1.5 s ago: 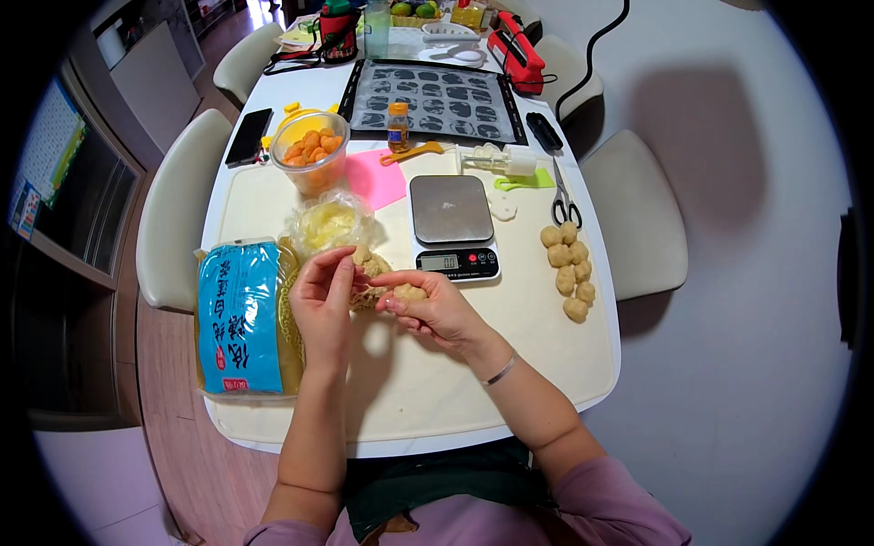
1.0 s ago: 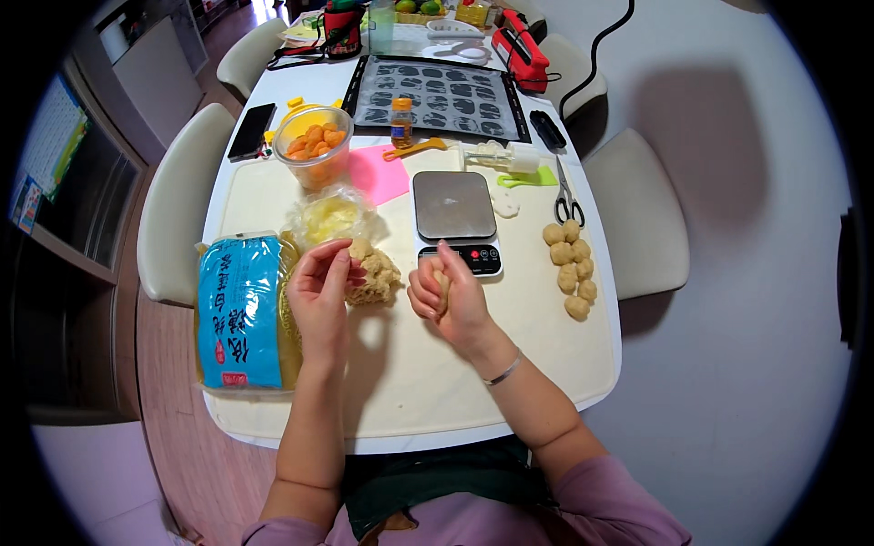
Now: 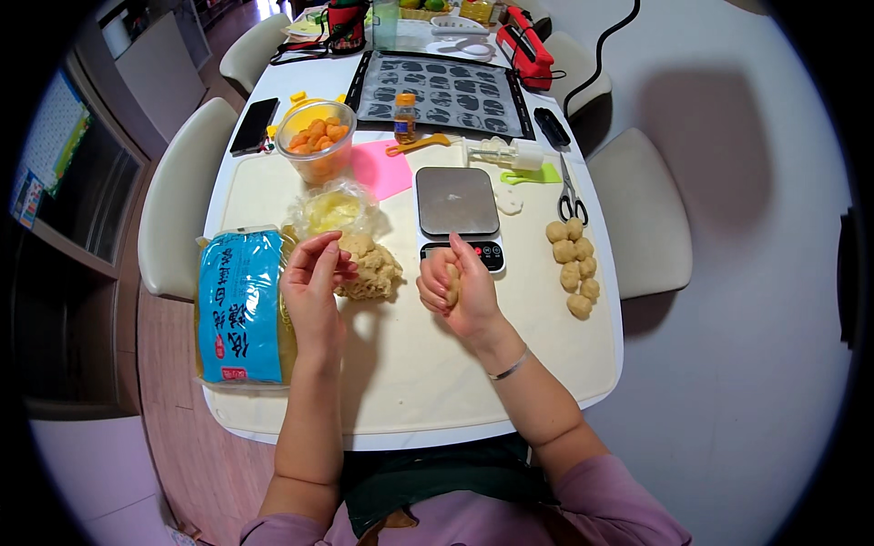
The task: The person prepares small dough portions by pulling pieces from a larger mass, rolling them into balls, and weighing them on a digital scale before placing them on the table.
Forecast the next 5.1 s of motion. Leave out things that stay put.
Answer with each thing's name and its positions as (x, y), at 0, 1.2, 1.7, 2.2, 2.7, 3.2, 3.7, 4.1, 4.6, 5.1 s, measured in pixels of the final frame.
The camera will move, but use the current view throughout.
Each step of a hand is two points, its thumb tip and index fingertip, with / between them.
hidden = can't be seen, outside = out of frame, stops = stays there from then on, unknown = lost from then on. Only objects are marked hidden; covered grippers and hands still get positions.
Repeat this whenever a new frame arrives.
small dough ball: (451, 284) (535, 278) (592, 317) stops
left hand: (329, 245)/(333, 235) (324, 247)/(327, 235) (323, 245)/(326, 233) (319, 245)/(321, 234) (303, 238)/(306, 226) (368, 252)/(353, 238) (372, 253)/(356, 242) (371, 251)/(362, 243) (366, 247)/(360, 239) (406, 281)/(401, 269)
right hand: (444, 241)/(445, 275) (538, 277)/(528, 256) (594, 306)/(598, 305) (602, 295)/(605, 299) (356, 303)/(388, 250) (385, 291)/(387, 264) (382, 283)/(387, 269) (381, 299)/(385, 273) (380, 308)/(398, 290) (411, 251)/(371, 272)

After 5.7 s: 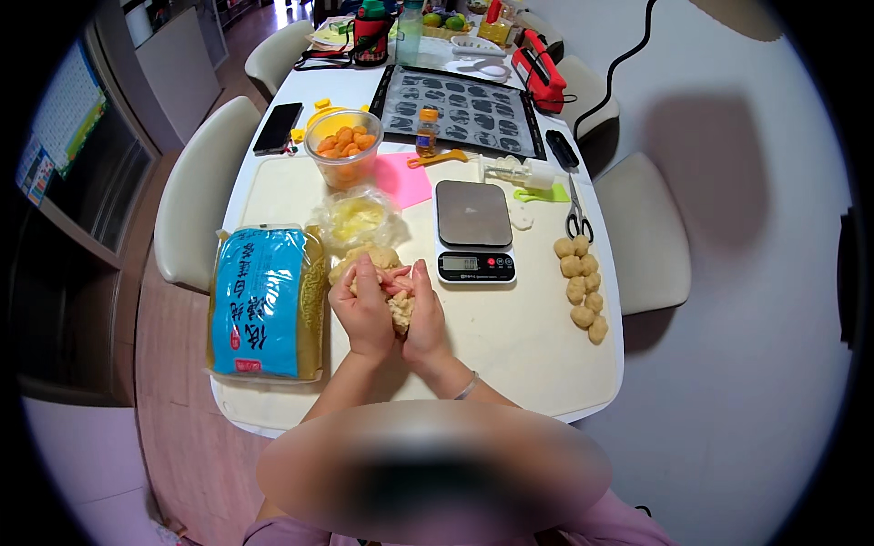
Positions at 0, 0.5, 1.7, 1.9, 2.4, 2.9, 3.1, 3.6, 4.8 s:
small dough ball: hidden hidden (389, 310) (404, 313) (418, 313) (420, 313) (410, 317) (494, 307) hidden
crumbly dough chunk: (399, 308) (382, 294) (338, 283) (335, 286) (345, 288) stops
left hand: (364, 257)/(385, 282) (387, 271)/(394, 279) (334, 257)/(348, 267) (302, 249)/(323, 262) (313, 244)/(333, 257) (314, 242)/(333, 257) (316, 242)/(334, 256) (319, 240)/(337, 256) (311, 243)/(329, 255)
right hand: (425, 266)/(385, 277) (418, 276)/(389, 287) (387, 286)/(372, 296) (396, 278)/(384, 290) (403, 274)/(402, 312) (402, 275)/(419, 316) (398, 281)/(420, 321) (493, 312)/(493, 288) (387, 317)/(393, 311)

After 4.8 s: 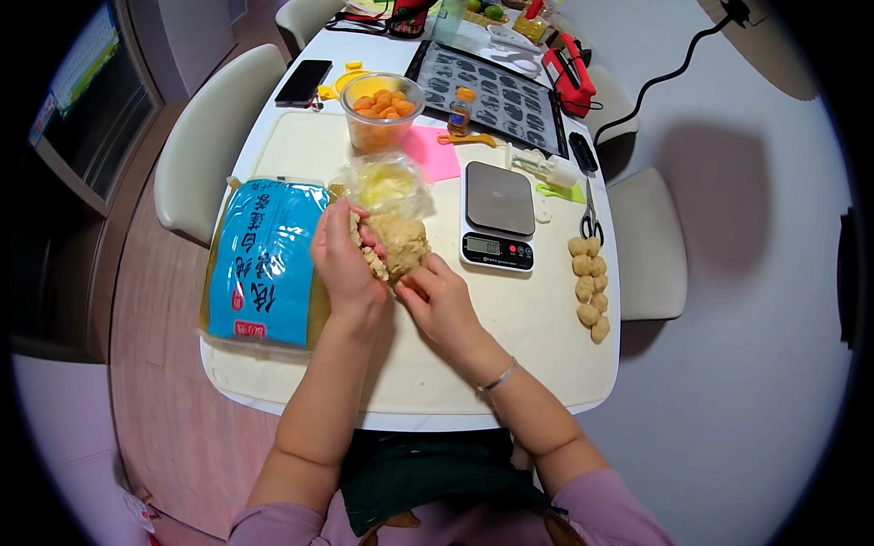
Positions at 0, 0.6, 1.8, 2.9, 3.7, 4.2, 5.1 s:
small dough ball: hidden (413, 370) (505, 190) stops
crumbly dough chunk: (367, 251) (369, 253) (388, 262) (385, 236) (384, 233) (356, 230) (384, 248)
left hand: (338, 201)/(355, 216) (344, 203)/(360, 220) (367, 211)/(390, 232) (352, 213)/(388, 220) (415, 219)/(399, 221) (371, 200)/(371, 211) (369, 202)/(378, 216)
right hand: (402, 291)/(409, 284) (421, 379)/(421, 371) (568, 211)/(569, 210) (411, 269)/(415, 256) (424, 251)/(417, 242) (489, 182)/(489, 177) (543, 178)/(536, 179)

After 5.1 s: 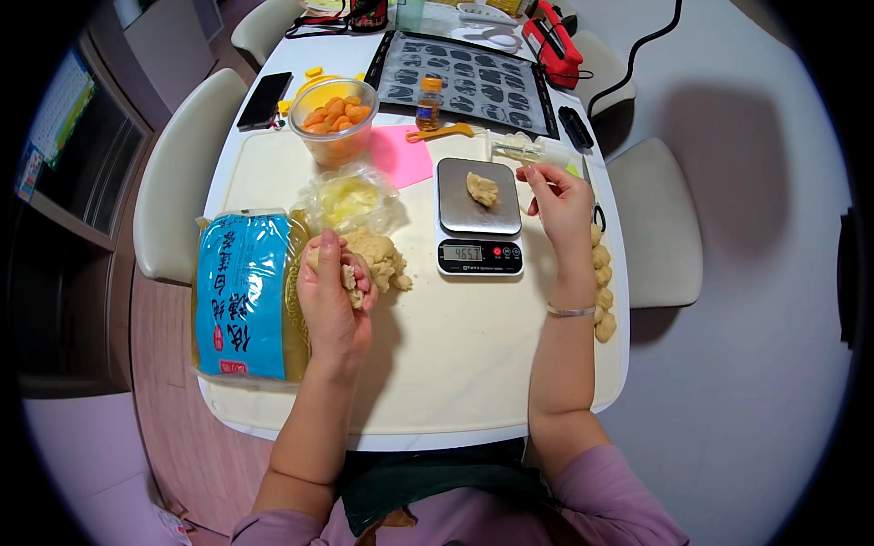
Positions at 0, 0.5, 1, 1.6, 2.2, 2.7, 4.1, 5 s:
small dough ball: (482, 190) (482, 190) (482, 190) (482, 190) (482, 190) (482, 190) (503, 179) hidden
left hand: (323, 232)/(339, 243) (322, 234)/(342, 244) (325, 234)/(345, 244) (325, 239)/(357, 243) (331, 234)/(347, 246) (333, 235)/(352, 247) (322, 234)/(343, 245) (315, 235)/(334, 243)
right hand: (527, 169)/(520, 170) (506, 178)/(510, 183) (491, 179)/(496, 179) (382, 285)/(378, 269) (448, 191)/(445, 189) (489, 180)/(494, 177) (508, 177)/(493, 160) (539, 154)/(526, 192)

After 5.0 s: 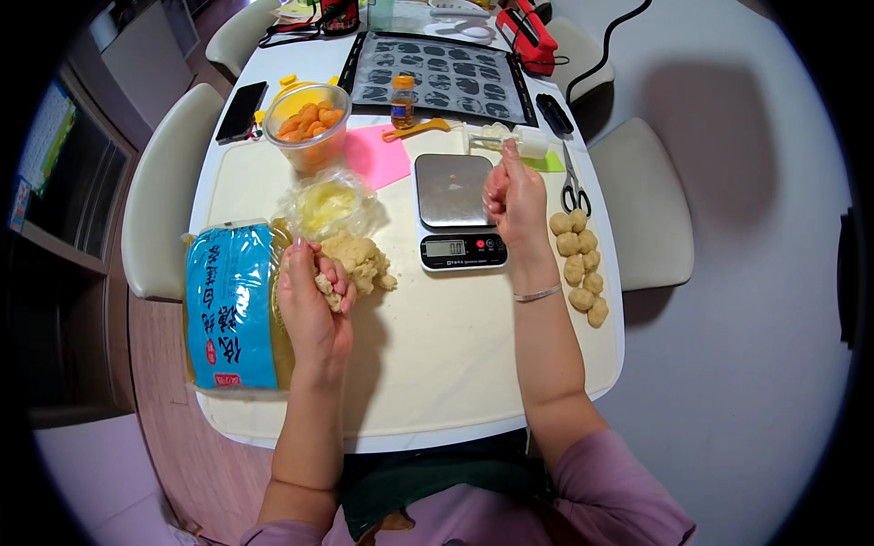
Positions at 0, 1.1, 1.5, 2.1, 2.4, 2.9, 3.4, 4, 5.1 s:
small dough ball: hidden hidden (490, 232) (498, 230) (502, 229) (489, 253) (603, 301) hidden (585, 327)
crumbly dough chunk: (326, 287) (328, 286) (323, 284) (328, 284) (325, 284) (327, 284) (331, 277) (411, 292) (418, 311)
left hand: (296, 242)/(316, 248) (301, 239)/(320, 249) (296, 237)/(313, 247) (303, 237)/(319, 247) (300, 238)/(315, 247) (302, 237)/(317, 246) (306, 242)/(334, 242) (389, 248)/(426, 266) (374, 263)/(411, 267)
right hand: (516, 144)/(505, 183) (486, 209)/(489, 264) (504, 200)/(478, 213) (517, 208)/(513, 239) (518, 200)/(488, 206) (482, 216)/(466, 238) (609, 291)/(600, 291) (558, 318)/(576, 296) (396, 308)/(414, 301)

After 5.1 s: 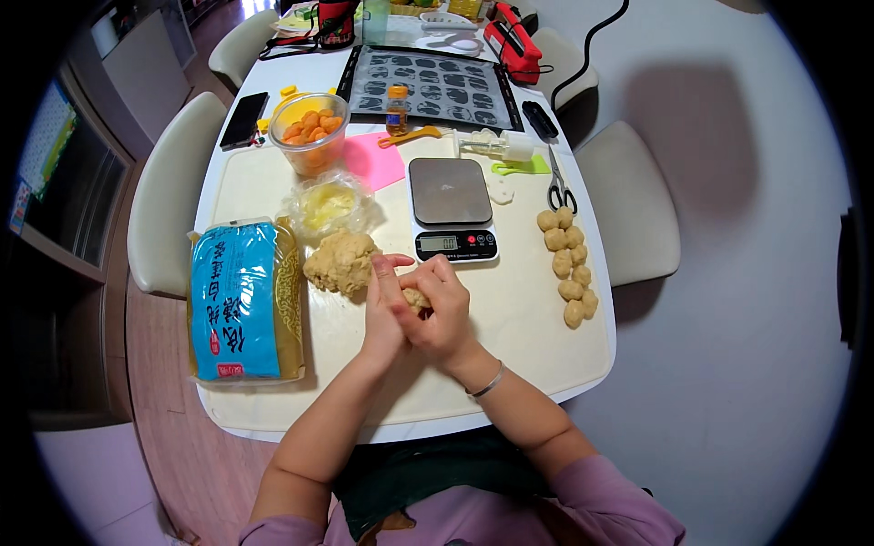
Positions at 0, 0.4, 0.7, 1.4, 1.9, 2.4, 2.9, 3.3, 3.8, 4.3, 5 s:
crumbly dough chunk: (414, 299) (415, 298) (379, 287) (319, 271) (408, 297) (404, 292) (383, 283) (352, 279) stops
small dough ball: hidden (451, 275) (444, 282) (460, 276) (441, 290) (438, 286) (442, 285) (446, 279) (452, 271) (438, 300) (459, 187)
left hand: (371, 256)/(407, 260) (393, 250)/(421, 261) (372, 242)/(393, 256) (298, 229)/(314, 247) (370, 244)/(421, 262) (367, 251)/(401, 243) (354, 237)/(396, 250) (319, 232)/(361, 243) stops
right hand: (393, 293)/(409, 289) (454, 242)/(447, 265) (438, 247)/(421, 250) (462, 242)/(463, 277) (404, 289)/(410, 263) (414, 277)/(416, 274) (444, 245)/(426, 263) (475, 235)/(480, 287) (462, 238)/(442, 258) (419, 273)/(400, 282) (453, 193)/(463, 172)

